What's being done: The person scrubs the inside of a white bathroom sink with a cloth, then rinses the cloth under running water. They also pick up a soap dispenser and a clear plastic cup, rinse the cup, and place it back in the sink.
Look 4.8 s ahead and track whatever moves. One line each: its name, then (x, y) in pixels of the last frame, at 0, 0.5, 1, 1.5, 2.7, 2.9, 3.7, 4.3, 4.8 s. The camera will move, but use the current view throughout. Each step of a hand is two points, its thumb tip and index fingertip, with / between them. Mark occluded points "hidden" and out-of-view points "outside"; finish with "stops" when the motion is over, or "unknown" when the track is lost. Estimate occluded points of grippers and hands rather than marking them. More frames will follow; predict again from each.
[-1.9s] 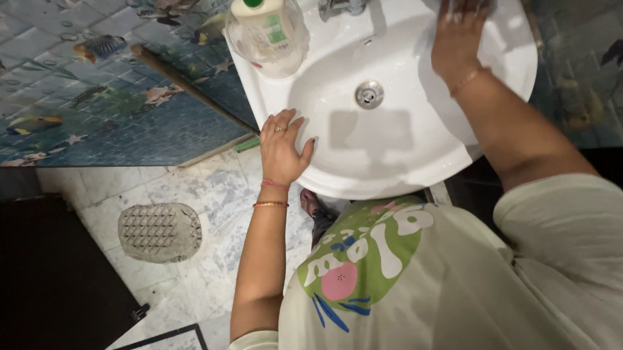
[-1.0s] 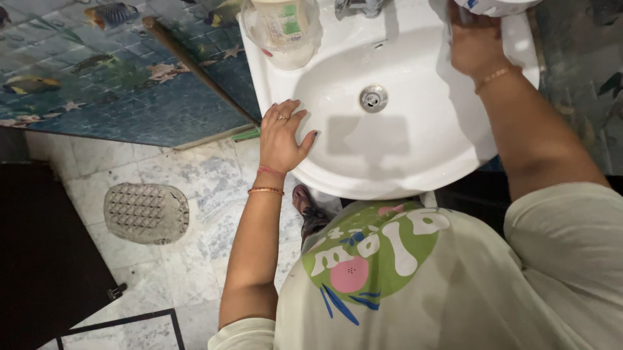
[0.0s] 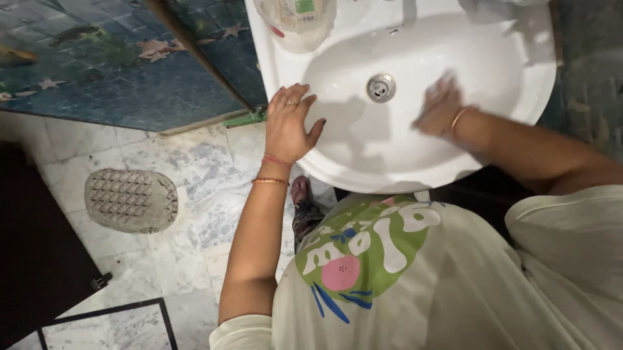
small grey-white cloth: (441, 89) (425, 86) (436, 112) (403, 146) (339, 143) (423, 147) (383, 150) (345, 141) (318, 125)
left hand: (320, 121)/(313, 97) (323, 119)/(316, 96) (327, 125)/(319, 101) (330, 129)/(320, 105) (335, 126)/(322, 101) (334, 127)/(323, 102) (331, 123)/(316, 97) (330, 121)/(315, 96) (321, 128)/(298, 72)
right hand: (407, 124)/(419, 87) (386, 114)/(403, 81) (421, 140)/(416, 127) (404, 149)/(399, 135) (345, 155)/(343, 151) (412, 161)/(407, 151) (382, 164)/(387, 138) (343, 163)/(348, 138) (318, 146)/(321, 116)

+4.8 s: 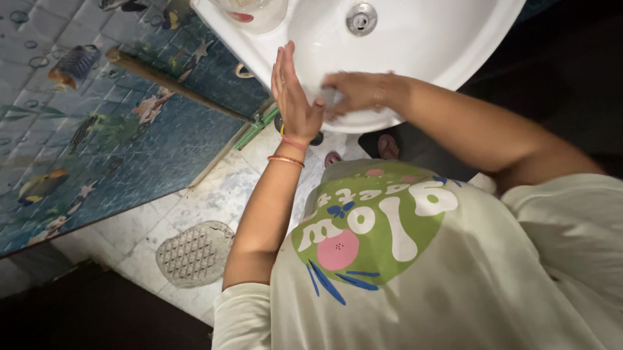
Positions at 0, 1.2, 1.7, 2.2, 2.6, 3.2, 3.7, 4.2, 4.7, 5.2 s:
small grey-white cloth: (330, 97) (387, 99) (312, 70) (372, 99) (368, 63) (363, 63) (359, 63) (430, 61) (422, 66) (389, 11)
left hand: (327, 92)/(286, 47) (265, 166)/(239, 137) (282, 163)/(254, 136) (280, 160)/(256, 136) (298, 169)/(271, 152) (297, 184)/(269, 172) (298, 175)/(270, 160) (319, 120)/(287, 85) (353, 85)/(323, 51) (379, 57)/(349, 27)
right hand: (337, 117)/(330, 88) (384, 117)/(399, 113) (300, 111)/(296, 105) (369, 118)/(369, 86) (375, 77)/(382, 66) (335, 75)/(347, 69) (359, 74)/(381, 74) (426, 71)/(444, 54) (433, 73)/(431, 55) (391, 58)/(380, 28)

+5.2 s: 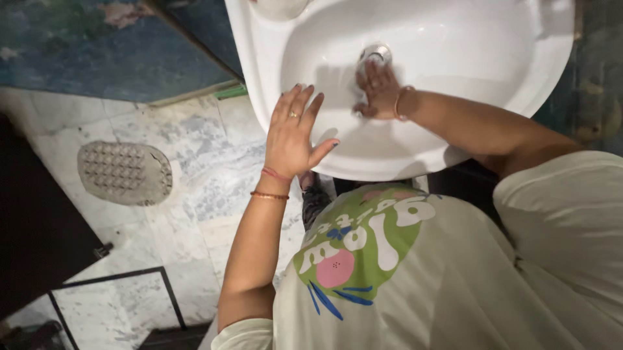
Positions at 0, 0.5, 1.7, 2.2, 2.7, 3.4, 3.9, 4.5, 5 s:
small grey-white cloth: (373, 64) (366, 51) (399, 138) (353, 119) (298, 155) (249, 117) (281, 117) (288, 110) (346, 184)
left hand: (338, 140)/(320, 97) (346, 130)/(325, 86) (272, 178)/(247, 147) (215, 193)/(192, 169) (228, 168)/(208, 139) (209, 189)/(188, 173) (205, 202)/(186, 188) (212, 196)/(196, 182) (235, 184)/(223, 163)
right hand: (359, 110)/(360, 74) (361, 91)/(354, 50) (395, 144)/(410, 139) (352, 125)/(365, 129) (295, 162)/(315, 163) (251, 133)/(251, 104) (291, 142)/(287, 120) (308, 143)/(304, 130) (361, 194)/(339, 190)

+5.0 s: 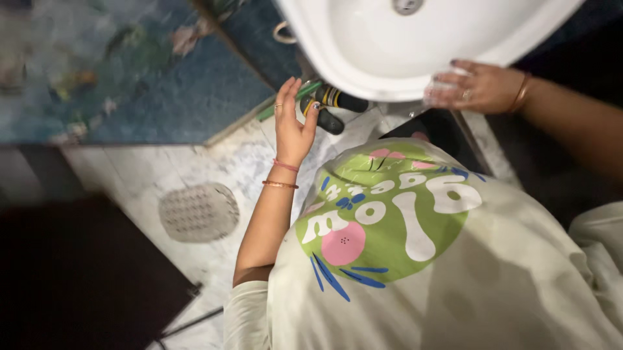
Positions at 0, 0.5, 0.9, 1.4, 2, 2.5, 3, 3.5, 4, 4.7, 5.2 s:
small grey-white cloth: (435, 92) (446, 52) outside outside outside hidden hidden hidden outside outside outside
left hand: (315, 107)/(300, 82) (395, 85)/(398, 39) (399, 91)/(394, 42) (408, 81)/(390, 36) (422, 77)/(400, 31) (445, 63)/(417, 19) (454, 54)/(425, 9) (459, 51)/(428, 5) (460, 45)/(430, 2) (461, 40)/outside (455, 34)/outside
right hand: (457, 98)/(428, 100) (426, 71)/(443, 42) outside outside outside unknown

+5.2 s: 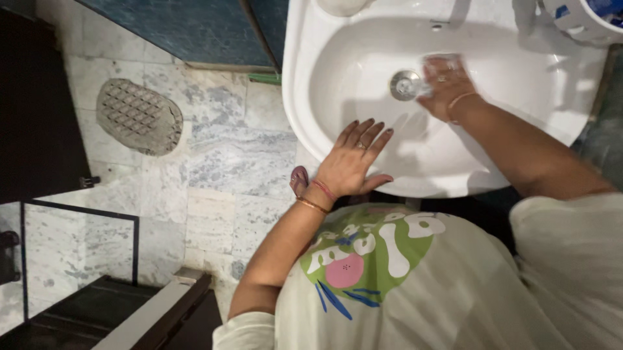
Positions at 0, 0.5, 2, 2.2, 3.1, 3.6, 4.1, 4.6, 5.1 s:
small grey-white cloth: (436, 76) (523, 56) (396, 139) (348, 150) (419, 66) outside (473, 21) (464, 24) (483, 28)
left hand: (392, 176)/(389, 127) (402, 185)/(398, 134) (331, 170)/(323, 125) (330, 166)/(322, 123) (352, 147)/(349, 99) stops
right hand: (423, 97)/(431, 66) (514, 101)/(506, 63) (370, 153)/(385, 138) (346, 168)/(353, 152) outside (453, 9)/outside (476, 6)/(471, 1) (483, 16)/outside (507, 3)/(493, 2)

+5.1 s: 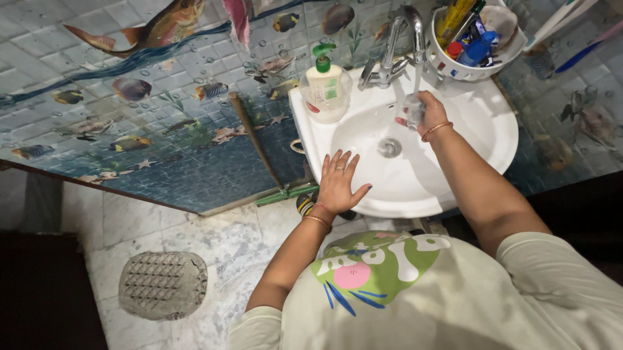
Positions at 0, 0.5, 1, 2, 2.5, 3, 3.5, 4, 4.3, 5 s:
small grey-white cloth: (413, 109) (404, 105) (412, 113) (410, 107) (414, 107) (413, 106) (417, 105) (456, 106) (504, 74) hidden
right hand: (418, 95)/(411, 97) (405, 104)/(402, 106) (411, 102)/(414, 93) (417, 93)/(409, 95) (427, 89)/(410, 96) (415, 82)/(412, 91) (424, 80)/(421, 98) (477, 92)/(462, 87) (509, 77)/(510, 61) (403, 114)/(407, 106)

